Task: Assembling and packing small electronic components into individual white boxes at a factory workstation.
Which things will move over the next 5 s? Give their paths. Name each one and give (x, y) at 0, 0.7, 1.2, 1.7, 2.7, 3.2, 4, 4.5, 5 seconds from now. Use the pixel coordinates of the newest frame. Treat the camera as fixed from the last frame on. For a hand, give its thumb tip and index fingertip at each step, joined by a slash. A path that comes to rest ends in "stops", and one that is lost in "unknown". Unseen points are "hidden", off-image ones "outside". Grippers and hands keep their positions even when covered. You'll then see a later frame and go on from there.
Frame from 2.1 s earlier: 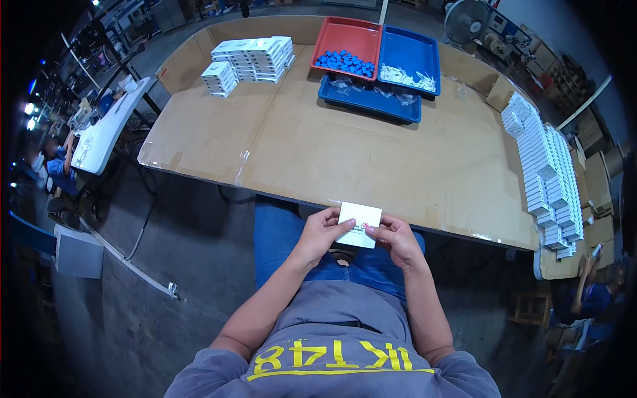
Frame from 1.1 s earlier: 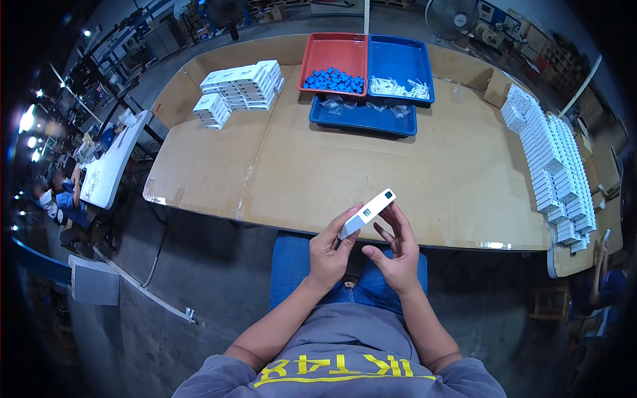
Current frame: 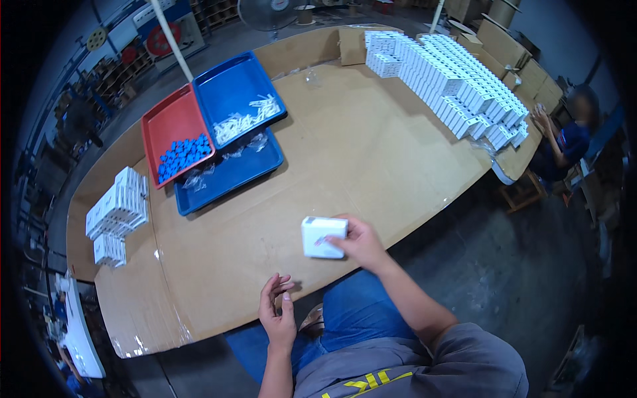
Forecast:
small white box: (324, 238) (470, 103) (454, 91) (455, 93) hidden hidden hidden hidden hidden
small white box: (126, 176) (126, 176) (126, 176) (126, 176) (126, 176) (126, 176) (128, 172) (125, 152) (175, 187)
left hand: (288, 294)/(276, 275) (300, 270)/(289, 259) (303, 270)/(290, 260) unknown
right hand: (328, 240)/(326, 225) (462, 101)/(476, 100) (443, 88)/(460, 85) (441, 90)/(457, 90) (326, 276)/(318, 273) (207, 215)/(199, 206) (131, 175)/(143, 175) (126, 149)/(135, 149) (182, 181)/(186, 174)

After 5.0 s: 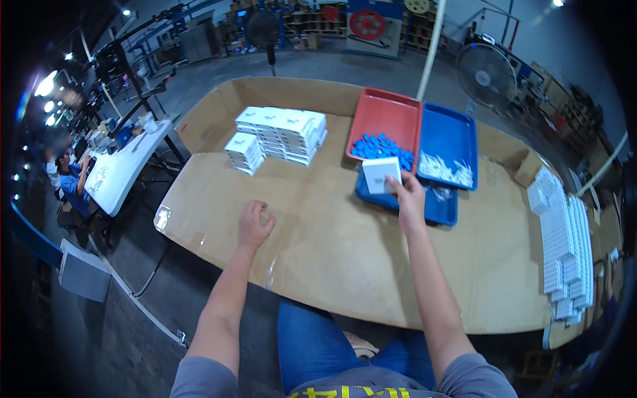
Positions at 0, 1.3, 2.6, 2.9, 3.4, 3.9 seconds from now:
small white box: (381, 175) (392, 322) (389, 319) (386, 316) (391, 315) (382, 313)
left hand: (271, 216)/(265, 209) (384, 307)/(400, 309) (382, 307)/(395, 310) (379, 306)/(391, 308) (385, 305)/(396, 312) (373, 302)/(385, 302)
right hand: (389, 176)/(391, 173) (382, 337)/(395, 302) (382, 338)/(392, 302) (381, 335)/(390, 300) (393, 336)/(393, 300) (397, 328)/(388, 295)

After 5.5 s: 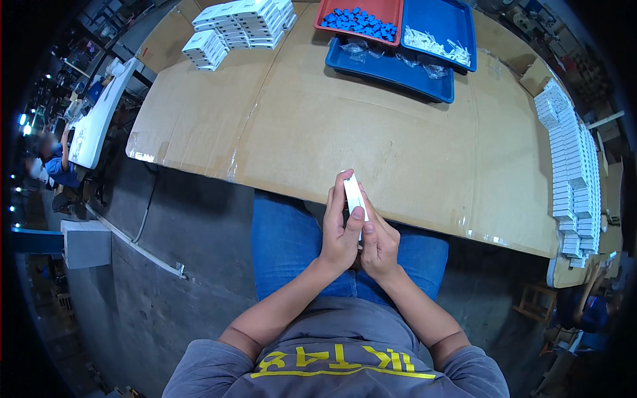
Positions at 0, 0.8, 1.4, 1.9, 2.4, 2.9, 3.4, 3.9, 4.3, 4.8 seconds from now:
small white box: (355, 201) (362, 197) (346, 209) (341, 214) (353, 200) (365, 213) (371, 218) (372, 205) (353, 192) (356, 195)
left hand: (359, 208)/(347, 175) (373, 224)/(341, 163) (344, 229)/(343, 179) (331, 227)/(339, 183) (351, 232)/(335, 163) (346, 190)/(371, 193) (355, 195)/(377, 198) (376, 210)/(350, 176) (352, 191)/(355, 178) (358, 195)/(354, 180)
right hand: (366, 220)/(364, 192) (381, 196)/(362, 187) (347, 217)/(350, 190) (351, 219)/(344, 196) (364, 206)/(355, 184) (353, 241)/(367, 185) (361, 249)/(372, 197) (405, 200)/(377, 177) (363, 220)/(366, 189) (366, 218)/(368, 192)

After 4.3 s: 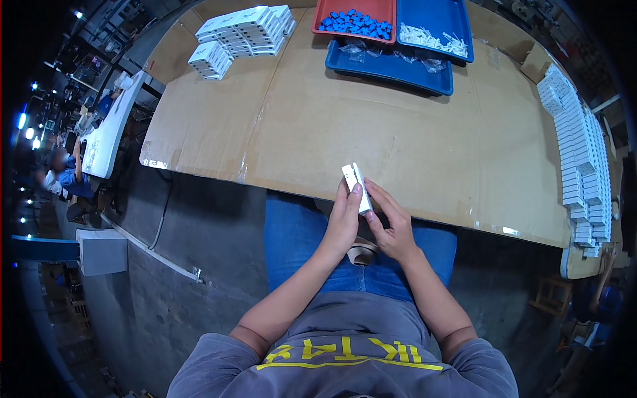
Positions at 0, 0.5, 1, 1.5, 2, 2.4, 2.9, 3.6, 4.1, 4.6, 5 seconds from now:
small white box: (356, 188) (359, 190) (360, 192) (354, 183) (367, 191) (375, 194) (355, 190) (358, 197) (359, 204) (352, 211) (356, 205)
left hand: (355, 187)/(359, 174) (361, 191)/(358, 177) (358, 190)/(370, 189) (350, 173)/(362, 181) (371, 209)/(350, 156) (374, 217)/(359, 162) (347, 194)/(349, 160) (354, 207)/(349, 160) (372, 218)/(348, 168) (344, 223)/(349, 182) (348, 216)/(346, 173)
right hand: (368, 214)/(368, 184) (370, 213)/(371, 187) (371, 215)/(373, 190) (383, 197)/(376, 183) (388, 191)/(373, 188) (380, 200)/(384, 180) (361, 215)/(364, 187) (379, 209)/(373, 182) (362, 209)/(363, 187) (358, 216)/(356, 192) (367, 207)/(358, 189)

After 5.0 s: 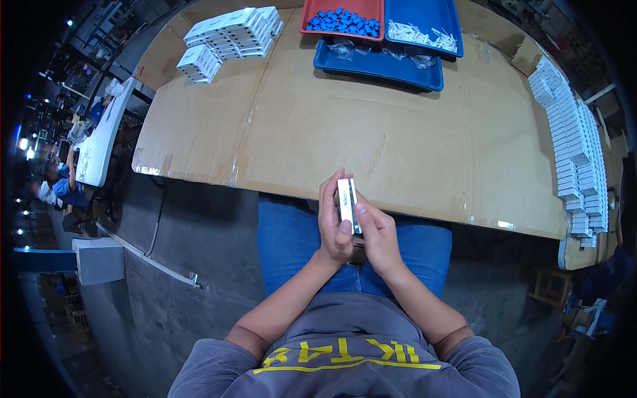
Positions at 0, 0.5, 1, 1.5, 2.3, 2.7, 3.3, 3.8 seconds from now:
small white box: (347, 205) (363, 211) (368, 219) (376, 200) (356, 195) (356, 195) (352, 192) (373, 195)
left hand: (339, 216)/(336, 173) (339, 186)/(376, 188) (349, 192)/(381, 201) (385, 215)/(372, 179) (352, 188)/(364, 187) (353, 186)/(368, 191) (346, 176)/(363, 187) (376, 229)/(366, 162)
right hand: (358, 206)/(349, 189) (355, 242)/(363, 189) (354, 251)/(369, 196) (409, 200)/(380, 174) (366, 218)/(369, 191) (367, 216)/(368, 192) (370, 204)/(364, 188) (382, 192)/(377, 177)

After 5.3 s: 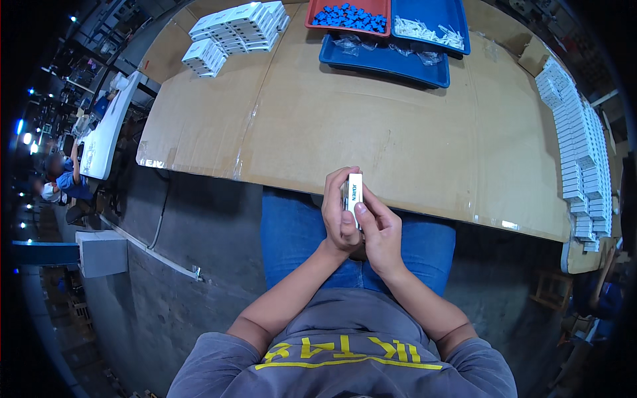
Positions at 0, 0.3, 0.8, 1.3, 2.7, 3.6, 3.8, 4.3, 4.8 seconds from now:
small white box: (354, 198) (352, 204) (362, 190) (365, 202) (363, 180) (358, 182) (371, 180) (365, 177) (362, 184)
left hand: (347, 212)/(351, 170) (336, 216)/(351, 173) (373, 229)/(346, 152) (350, 179)/(379, 183) (368, 180)/(361, 163) (357, 171)/(361, 169) (373, 206)/(364, 155) (365, 184)/(359, 151) (354, 188)/(355, 154)
right hand: (355, 207)/(358, 183) (356, 211)/(358, 186) (381, 195)/(366, 178) (360, 235)/(369, 179) (377, 203)/(377, 180) (389, 189)/(375, 184) (386, 185)/(375, 185) (367, 201)/(376, 170) (369, 202)/(373, 176)

